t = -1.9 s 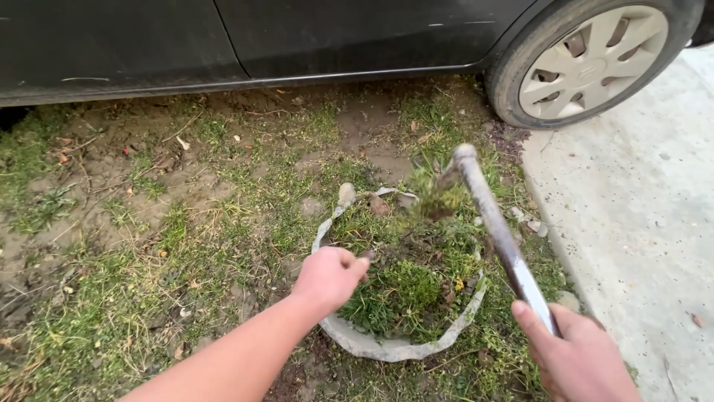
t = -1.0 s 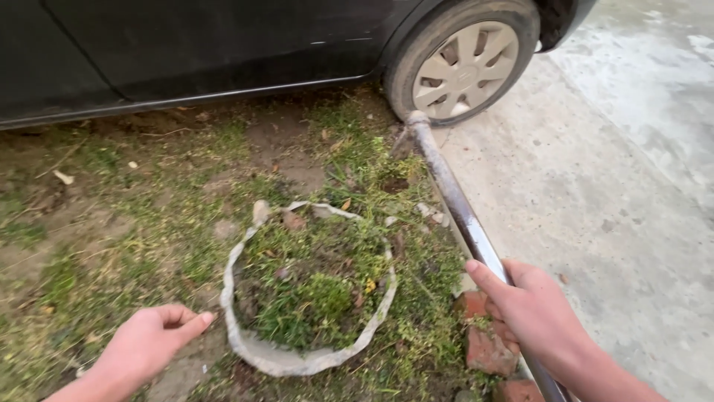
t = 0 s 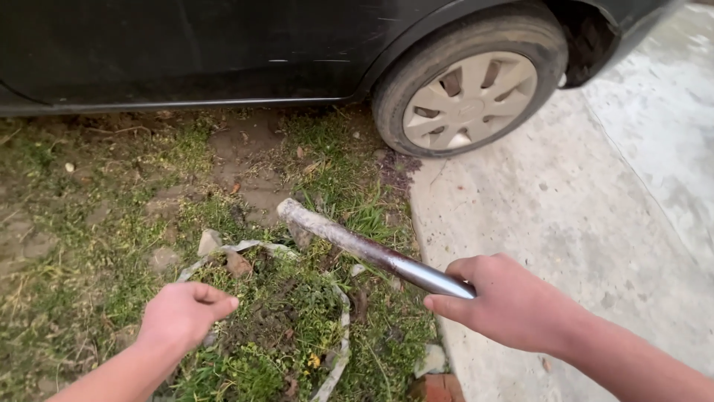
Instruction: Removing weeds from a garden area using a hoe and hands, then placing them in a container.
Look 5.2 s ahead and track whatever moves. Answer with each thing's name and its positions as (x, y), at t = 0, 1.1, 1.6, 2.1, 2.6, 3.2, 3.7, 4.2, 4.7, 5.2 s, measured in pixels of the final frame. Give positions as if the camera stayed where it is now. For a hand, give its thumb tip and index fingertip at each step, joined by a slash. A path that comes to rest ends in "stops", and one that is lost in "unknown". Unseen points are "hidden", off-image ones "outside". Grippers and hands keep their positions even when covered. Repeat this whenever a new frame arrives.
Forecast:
metal-handled hand hoe: (379, 256) (377, 242) (358, 269) (341, 269) (312, 374) outside outside outside outside outside
left hand: (238, 301)/(237, 307) outside outside outside outside outside outside outside outside outside
right hand: (427, 302)/(454, 314) (435, 257)/(444, 253) (416, 278)/(427, 274) (410, 283)/(417, 276) (371, 368)/(384, 356) outside outside outside outside outside

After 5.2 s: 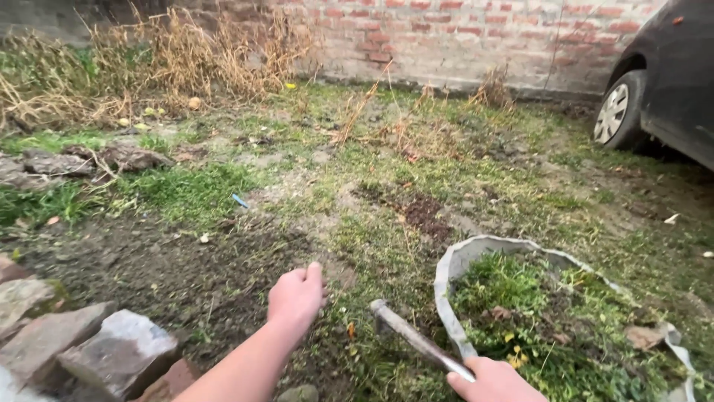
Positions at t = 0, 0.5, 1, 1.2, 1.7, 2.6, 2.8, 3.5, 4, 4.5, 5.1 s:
metal-handled hand hoe: (424, 344) (423, 347) (457, 400) (461, 399) outside outside outside outside outside outside outside
left hand: (313, 266)/(328, 293) (316, 279)/(328, 302) (351, 293)/(340, 300) (349, 332)/(359, 328) (348, 346)/(351, 359) (335, 348)/(343, 361) (343, 362)/(358, 360) (339, 352)/(338, 352) (346, 354)/(341, 349) (365, 378)/(359, 356) outside/(394, 388)
right hand: (447, 373)/(458, 384) (441, 376)/(457, 397) outside outside outside outside outside outside outside outside outside

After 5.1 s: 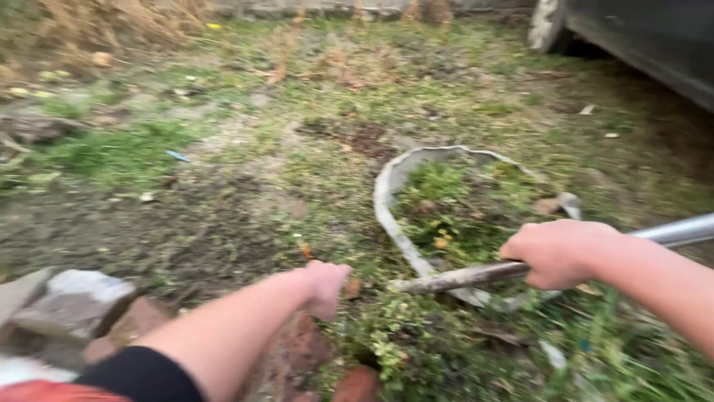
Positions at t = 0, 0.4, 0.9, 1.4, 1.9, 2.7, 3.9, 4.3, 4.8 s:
metal-handled hand hoe: (491, 272) (471, 258) (479, 247) (495, 225) (583, 117) (572, 148) (339, 262) (341, 274) (397, 270)
clump of uprooted green weeds: (402, 329) (395, 311) (398, 308) (398, 264) (458, 152) (478, 201) hidden hidden hidden
left hand: (331, 313)/(345, 275) (337, 314)/(352, 312) (346, 306)/(350, 320) (381, 235)/(384, 241) (451, 126)/(450, 143) (368, 197)/(355, 157) (199, 255)/(202, 238) (202, 257)/(213, 242) (205, 254)/(212, 237)
right hand: (535, 273)/(530, 274) (523, 257)/(520, 263) (531, 247)/(530, 257) (555, 224)/(545, 227) (647, 141)/(636, 148) (565, 200)/(570, 210) (351, 270)/(381, 274) (358, 285)/(386, 281) (417, 278)/(443, 270)

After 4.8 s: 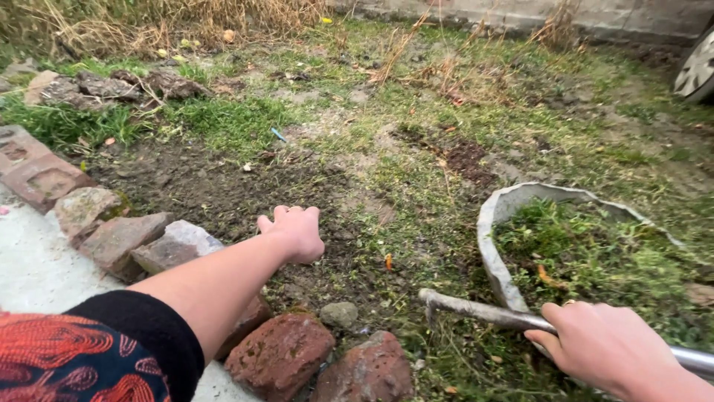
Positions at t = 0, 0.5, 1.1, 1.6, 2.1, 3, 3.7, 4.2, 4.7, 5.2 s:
metal-handled hand hoe: (502, 317) (450, 315) (434, 274) (488, 324) (444, 318) (448, 279) (418, 270) (397, 180) (409, 217) (386, 239)
left hand: (307, 241)/(313, 225) (320, 240)/(328, 215) (325, 226)/(322, 194) (338, 227)/(332, 199) (336, 227)/(333, 194) (338, 226)/(333, 194) (319, 196)/(305, 159) (306, 184)/(289, 154) (300, 184)/(280, 159) (284, 171)/(272, 151)
right hand: (529, 335)/(564, 336) (490, 353)/(491, 352) (477, 329)/(472, 310) (570, 360)/(543, 346) (504, 363)/(490, 354) (501, 331)/(489, 324) (473, 299)/(459, 294) (447, 208)/(440, 202) (461, 219)/(447, 220) (420, 224)/(415, 229)

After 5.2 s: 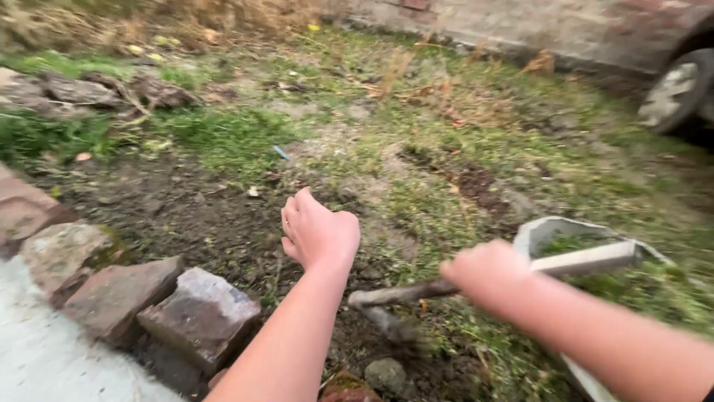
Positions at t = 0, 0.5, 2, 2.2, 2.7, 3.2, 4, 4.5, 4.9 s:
metal-handled hand hoe: (430, 289) (462, 272) (438, 274) (445, 279) (479, 228) (447, 286) (444, 282) (492, 311) (503, 210)
left hand: (329, 220)/(308, 193) (341, 225)/(312, 184) (386, 219)/(362, 181) (395, 220)/(370, 178) (386, 203)/(363, 159) (386, 214)/(370, 169) (379, 202)/(359, 165) (401, 191)/(376, 148) (394, 190)/(369, 148)
right hand: (470, 274)/(462, 278) (504, 306)/(506, 306) (469, 313)/(469, 311) (484, 320)/(479, 315) (521, 271)/(513, 268) (491, 331)/(488, 323) (483, 330)/(480, 323) (565, 351)/(553, 355) (553, 254)/(548, 251)

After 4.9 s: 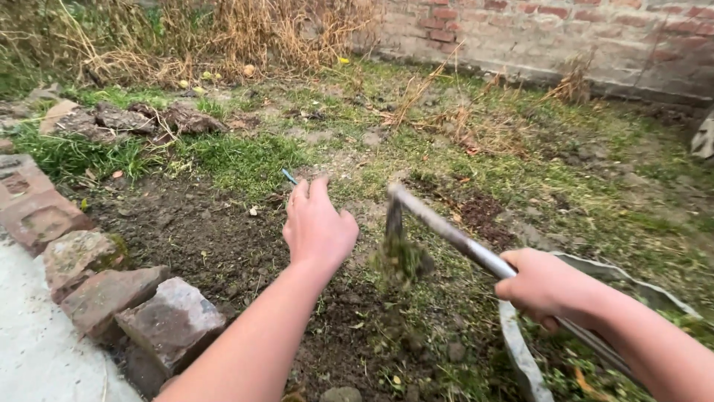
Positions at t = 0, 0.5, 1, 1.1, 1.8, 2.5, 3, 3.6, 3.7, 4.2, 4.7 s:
metal-handled hand hoe: (463, 242) (433, 319) (481, 227) (467, 240) (485, 224) (475, 335) (428, 322) (421, 341) (428, 334) (408, 274) (428, 311)
left hand: (344, 217)/(326, 177) (337, 241)/(326, 200) (346, 235)/(332, 198) (342, 241)/(332, 205) (346, 228)/(333, 194) (340, 223)/(330, 179) (327, 219)/(311, 180) (313, 221)/(300, 179) (309, 224)/(301, 177) (328, 215)/(303, 179) (309, 224)/(299, 177)
right hand: (511, 292)/(505, 288) (493, 377)/(478, 374) (503, 278)/(499, 276) (484, 297)/(485, 288) (503, 282)/(511, 287) (542, 390)/(530, 386) (471, 369)/(469, 365) (478, 390)/(468, 380) (488, 384)/(477, 383) (457, 331)/(443, 326) (504, 334)/(494, 342)

